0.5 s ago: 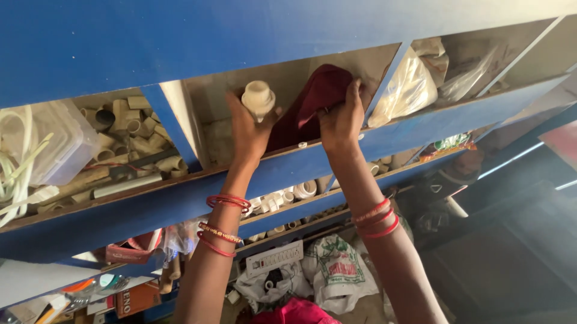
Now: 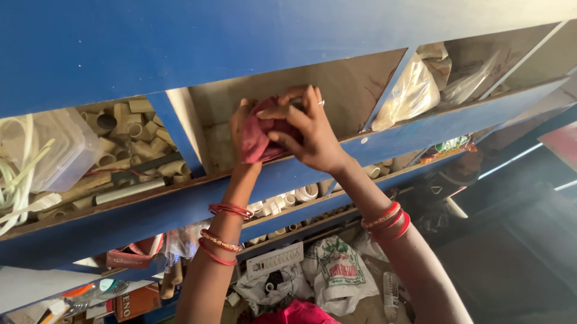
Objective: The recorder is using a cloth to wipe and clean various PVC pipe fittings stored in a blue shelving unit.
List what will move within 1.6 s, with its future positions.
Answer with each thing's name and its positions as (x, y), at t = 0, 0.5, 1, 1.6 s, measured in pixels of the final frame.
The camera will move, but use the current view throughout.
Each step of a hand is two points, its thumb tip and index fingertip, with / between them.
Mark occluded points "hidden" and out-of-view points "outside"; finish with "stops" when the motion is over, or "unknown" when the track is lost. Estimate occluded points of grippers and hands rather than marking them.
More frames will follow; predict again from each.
white PVC pipe fitting: (260, 104) (261, 109) (263, 114) (272, 124)
maroon cloth: (261, 133) (271, 117) (301, 107) (295, 127)
left hand: (248, 102)/(265, 106) (248, 104)/(263, 110) (231, 101)/(258, 106) (252, 108)/(264, 122)
right hand: (271, 136)/(265, 113) (287, 118)/(291, 107) (315, 106)/(315, 98) (299, 141)/(298, 128)

